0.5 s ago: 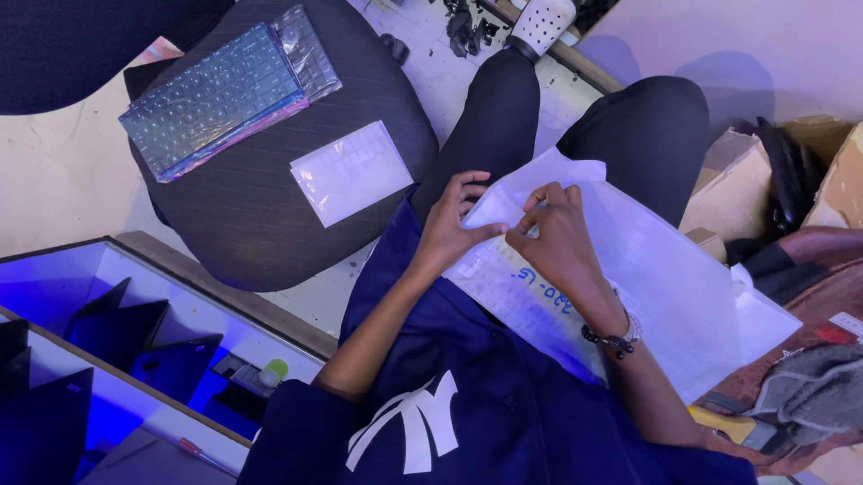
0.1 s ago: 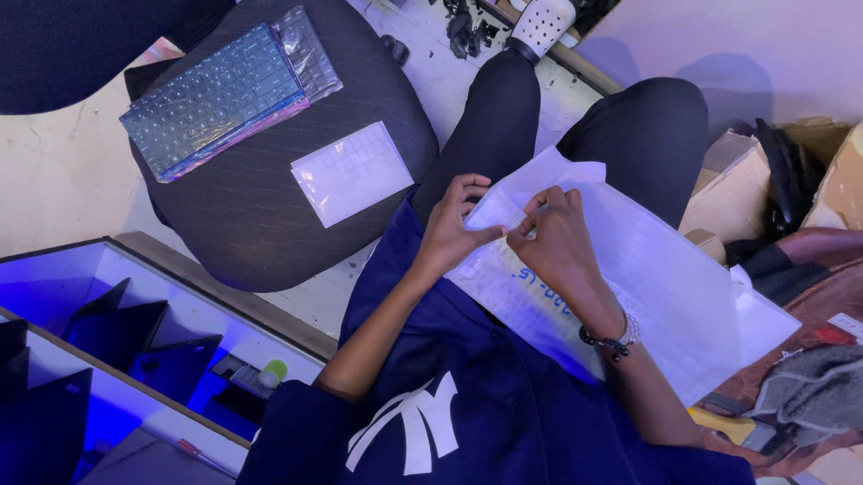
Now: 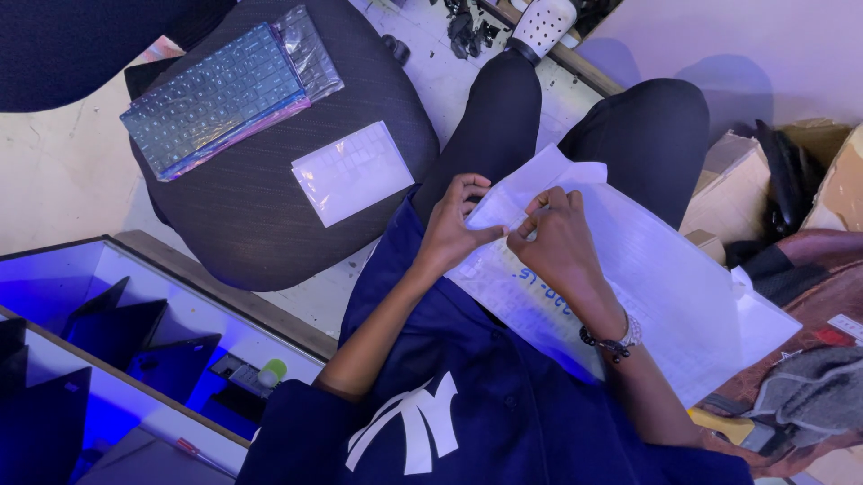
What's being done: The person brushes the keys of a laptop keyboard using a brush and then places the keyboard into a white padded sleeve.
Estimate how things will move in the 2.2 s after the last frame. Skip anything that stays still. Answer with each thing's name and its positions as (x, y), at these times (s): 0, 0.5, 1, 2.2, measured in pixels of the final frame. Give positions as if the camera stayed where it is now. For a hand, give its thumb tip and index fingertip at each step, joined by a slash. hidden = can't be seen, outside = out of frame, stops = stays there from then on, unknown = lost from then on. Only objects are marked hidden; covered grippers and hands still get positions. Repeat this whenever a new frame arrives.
white padded sleeve with keyboard inside: (623, 280) (621, 281) (618, 261) (613, 260)
left hand: (503, 228)/(485, 183) (502, 229)/(482, 186) (502, 220)/(474, 180) (495, 182)/(497, 192)
right hand: (512, 236)/(521, 242) (521, 243)/(534, 239) (508, 240)/(512, 227) (534, 237)/(553, 218)

